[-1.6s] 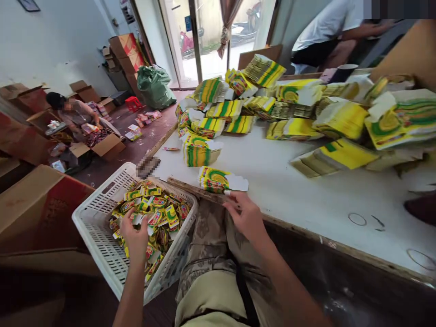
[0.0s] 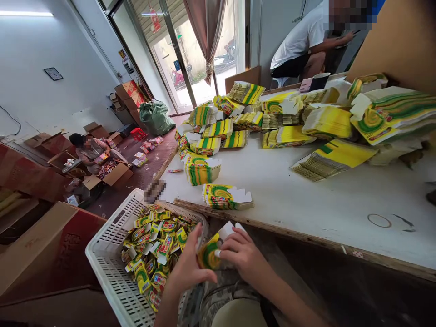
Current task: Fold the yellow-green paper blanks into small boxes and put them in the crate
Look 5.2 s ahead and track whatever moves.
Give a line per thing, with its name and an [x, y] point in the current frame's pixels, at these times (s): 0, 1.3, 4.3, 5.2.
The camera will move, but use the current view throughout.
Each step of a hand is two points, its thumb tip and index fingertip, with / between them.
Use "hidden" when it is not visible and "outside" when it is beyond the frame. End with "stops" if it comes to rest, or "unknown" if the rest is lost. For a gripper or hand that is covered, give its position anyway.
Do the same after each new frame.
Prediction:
yellow-green paper box: [226, 194] [226, 194] [197, 246] [204, 245]
left hand: [213, 273]/[204, 231] [205, 244]/[198, 236] [188, 241]/[198, 233] unknown
right hand: [224, 253]/[216, 259] [228, 254]/[218, 251] [204, 261]/[213, 251] [211, 263]/[210, 246]

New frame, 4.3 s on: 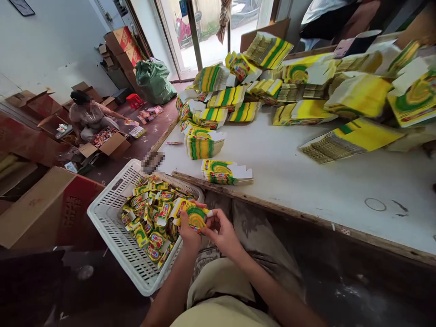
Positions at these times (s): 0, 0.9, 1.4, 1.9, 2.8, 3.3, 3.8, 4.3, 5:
yellow-green paper box: [192, 214] [200, 214] [207, 209] [207, 212] [225, 229] [214, 226] [213, 227] [210, 223] [213, 212]
right hand: [198, 228]/[208, 219] [204, 229]/[204, 215] [222, 213]/[217, 213] [216, 220]/[214, 220] unknown

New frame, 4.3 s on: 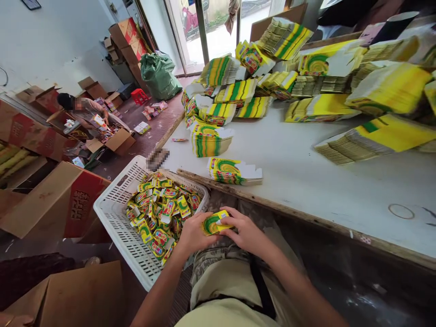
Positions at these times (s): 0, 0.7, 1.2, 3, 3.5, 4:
yellow-green paper box: [216, 223] [219, 212] [222, 211] hidden hidden hidden
yellow-green paper box: [234, 170] [234, 170] [234, 170] [227, 166] [185, 209] [201, 206]
left hand: [219, 236]/[216, 216] [211, 218]/[202, 204] [215, 212]/[213, 210] [171, 207]/[162, 203] [173, 207]/[198, 192] [194, 203]/[206, 201]
right hand: [223, 230]/[218, 226] [225, 223]/[226, 214] [228, 221]/[227, 214] [236, 175]/[233, 165] [196, 236]/[200, 212] [206, 224]/[211, 215]

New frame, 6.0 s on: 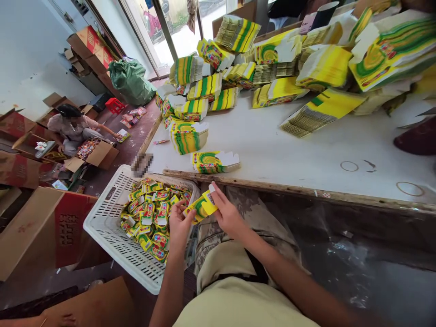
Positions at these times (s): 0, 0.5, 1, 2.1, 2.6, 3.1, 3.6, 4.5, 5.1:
yellow-green paper box: [202, 206] [193, 207] [192, 203] hidden hidden hidden hidden hidden hidden
yellow-green paper box: [215, 161] [215, 161] [215, 161] [171, 210] [189, 203] [194, 204] [207, 212] [194, 208] [200, 205]
left hand: [195, 209]/[183, 199] [186, 204]/[173, 196] [190, 208]/[182, 202] [156, 206]/[173, 196] [181, 202]/[183, 201] [203, 218]/[191, 198] [209, 223]/[203, 205] [188, 206]/[179, 199] [193, 204]/[187, 200]
right hand: [213, 207]/[205, 189] [205, 215]/[199, 210] [201, 208]/[197, 188] [185, 230]/[184, 210] [200, 206]/[200, 206] [208, 206]/[210, 189] [205, 210]/[195, 204] [208, 211]/[198, 204] [210, 212]/[201, 205]

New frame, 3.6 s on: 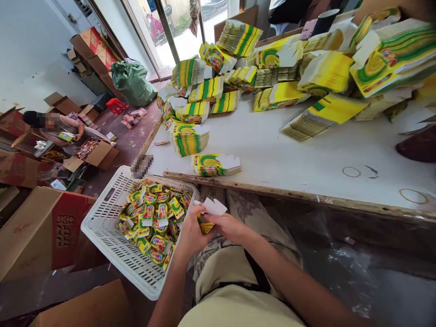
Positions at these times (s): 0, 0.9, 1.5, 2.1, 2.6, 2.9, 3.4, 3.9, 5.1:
yellow-green paper box: [208, 216] [195, 212] [201, 209] [200, 208] [202, 205] [204, 205] [203, 204] [203, 202] [155, 215]
left hand: [210, 227]/[204, 209] [189, 210]/[179, 203] [193, 208]/[188, 203] [192, 207]/[185, 203] [192, 204]/[185, 200] [194, 204]/[189, 201] [195, 203]/[187, 200] [195, 203]/[189, 200] [147, 215]/[141, 214]
right hand: [206, 214]/[196, 208] [209, 215]/[199, 208] [211, 216]/[202, 209] [213, 215]/[205, 210] [213, 213]/[204, 207] [216, 208]/[211, 186] [219, 209]/[208, 207] [213, 206]/[207, 187] [214, 181]/[211, 175]

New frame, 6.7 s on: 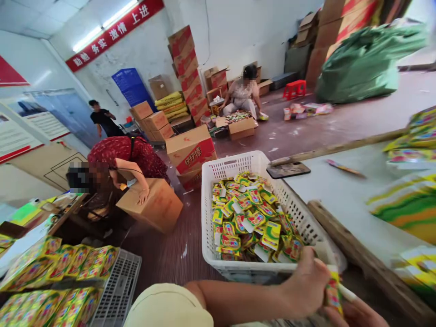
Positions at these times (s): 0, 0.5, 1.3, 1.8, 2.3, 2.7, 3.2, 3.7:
yellow-green paper box: [333, 292] [392, 308] outside outside outside outside [383, 325] outside
left hand: [325, 260]/[336, 264] [375, 315]/[383, 301] [404, 326]/[392, 275] outside outside outside/[358, 283] [369, 306]/[360, 293] [381, 314]/[365, 287]

